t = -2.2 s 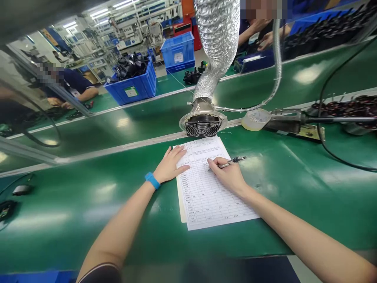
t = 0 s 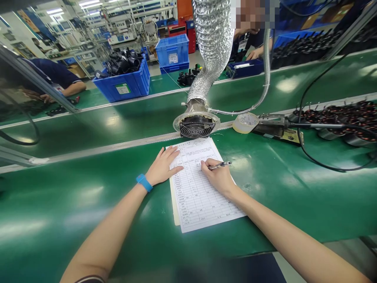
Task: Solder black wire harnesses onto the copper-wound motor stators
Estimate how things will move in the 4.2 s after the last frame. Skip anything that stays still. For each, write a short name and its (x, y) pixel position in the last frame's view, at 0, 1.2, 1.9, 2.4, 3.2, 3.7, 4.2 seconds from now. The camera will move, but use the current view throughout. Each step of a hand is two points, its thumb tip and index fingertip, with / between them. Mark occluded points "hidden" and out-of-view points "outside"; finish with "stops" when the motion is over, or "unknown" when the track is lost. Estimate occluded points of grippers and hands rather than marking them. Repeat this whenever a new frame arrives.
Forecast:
black and clear pen: (217, 166) (219, 166) (220, 165) (220, 166) (225, 168) (224, 171) (223, 172)
right hand: (202, 162)/(211, 173) (204, 162)/(212, 173) (205, 162)/(214, 173) (205, 162)/(214, 173) (204, 168)/(214, 179) (208, 167)/(218, 178) (203, 167)/(209, 178)

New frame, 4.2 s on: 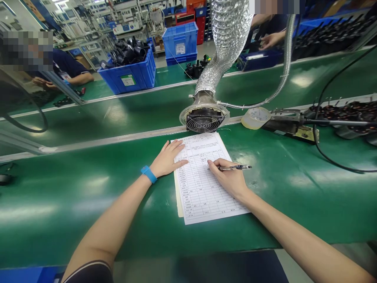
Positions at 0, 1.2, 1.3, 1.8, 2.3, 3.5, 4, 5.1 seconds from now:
black and clear pen: (230, 167) (228, 168) (227, 168) (229, 167) (229, 167) (230, 165) (231, 163) (211, 168)
right hand: (209, 161)/(215, 172) (211, 162)/(221, 173) (211, 162)/(221, 173) (211, 161)/(219, 173) (210, 162)/(216, 173) (211, 160)/(215, 171) (210, 158)/(215, 170) (194, 162)/(201, 173)

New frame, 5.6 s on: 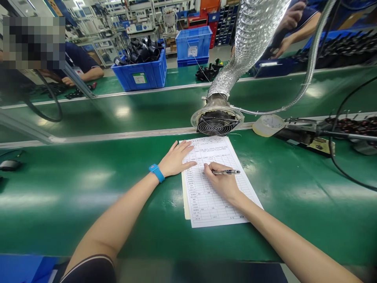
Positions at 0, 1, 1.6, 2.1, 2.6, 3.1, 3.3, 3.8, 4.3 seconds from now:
black and clear pen: (222, 172) (246, 164) (243, 168) (242, 170) (237, 170) stops
right hand: (205, 164)/(214, 177) (225, 157)/(230, 172) (226, 161)/(234, 176) (223, 162)/(228, 174) (220, 162)/(230, 175) (219, 162)/(229, 176) stops

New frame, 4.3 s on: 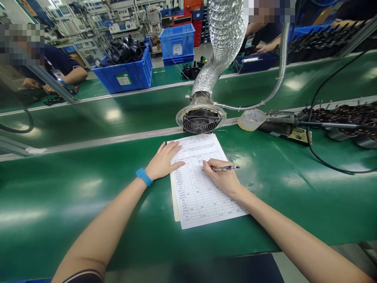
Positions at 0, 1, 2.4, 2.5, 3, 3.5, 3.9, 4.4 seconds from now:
right hand: (203, 162)/(215, 173) (206, 161)/(218, 171) (208, 160)/(219, 170) stops

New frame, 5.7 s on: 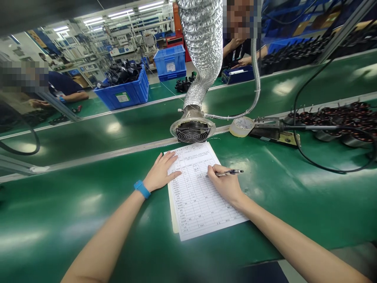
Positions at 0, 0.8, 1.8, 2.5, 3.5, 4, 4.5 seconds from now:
black and clear pen: (226, 173) (222, 175) (219, 176) (219, 176) (219, 176) (218, 175) (217, 177)
right hand: (210, 167)/(220, 179) (201, 171)/(209, 183) (204, 171)/(215, 182) (202, 172)/(213, 182) stops

